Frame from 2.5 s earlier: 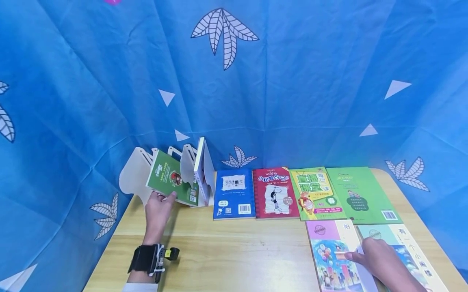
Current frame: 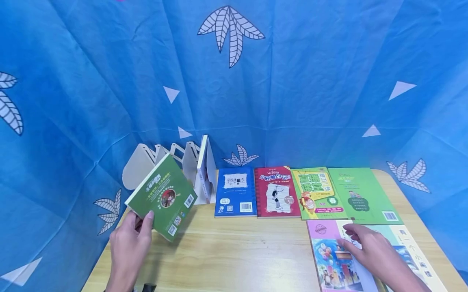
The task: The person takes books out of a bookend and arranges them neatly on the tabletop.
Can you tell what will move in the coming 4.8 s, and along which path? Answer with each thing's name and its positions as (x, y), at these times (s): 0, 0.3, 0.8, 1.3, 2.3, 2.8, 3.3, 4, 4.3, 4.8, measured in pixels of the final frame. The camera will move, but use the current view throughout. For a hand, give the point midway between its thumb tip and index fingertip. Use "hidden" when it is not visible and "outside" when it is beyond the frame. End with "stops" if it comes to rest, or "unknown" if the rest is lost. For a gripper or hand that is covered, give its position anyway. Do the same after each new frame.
dark green book with magnifying glass picture: (162, 198) (178, 204) (210, 216) (239, 230) (267, 250) (267, 250) (271, 251) (284, 251) (286, 252) (287, 253)
left hand: (143, 214) (157, 221) (187, 229) (216, 238) (241, 251) (229, 239) (208, 218) (195, 193) (193, 186) (196, 181)
right hand: (335, 233) (327, 233) (312, 230) (292, 231) (280, 250) (279, 247) (281, 249) (291, 251) (293, 250) (298, 254)

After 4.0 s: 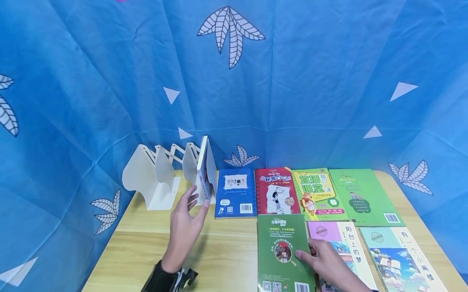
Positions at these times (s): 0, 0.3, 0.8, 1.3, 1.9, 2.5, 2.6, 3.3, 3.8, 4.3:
lavender book with red deer cover: (204, 167) (204, 167) (204, 167) (204, 167) (204, 166) (204, 166) (204, 166) (200, 172) (196, 181) (184, 191)
left hand: (195, 194) (192, 187) (196, 182) (199, 179) (200, 177) (200, 176) (200, 175) (194, 181) (188, 188) (172, 200)
right hand: (291, 253) (293, 252) (299, 256) (301, 261) (301, 263) (301, 264) (300, 264) (298, 258) (296, 257) (292, 251)

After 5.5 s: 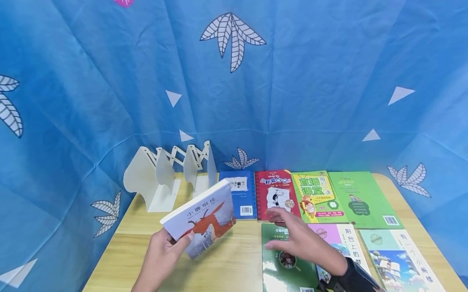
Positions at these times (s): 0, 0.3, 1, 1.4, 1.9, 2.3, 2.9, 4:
lavender book with red deer cover: (203, 220) (216, 227) (229, 243) (227, 245) (227, 243) (229, 251) (233, 257) (235, 262)
left hand: (188, 226) (201, 233) (214, 245) (208, 238) (185, 219) (184, 218) (188, 219) (190, 220)
right hand: (259, 228) (251, 229) (238, 237) (237, 239) (235, 236) (234, 246) (240, 256) (249, 269)

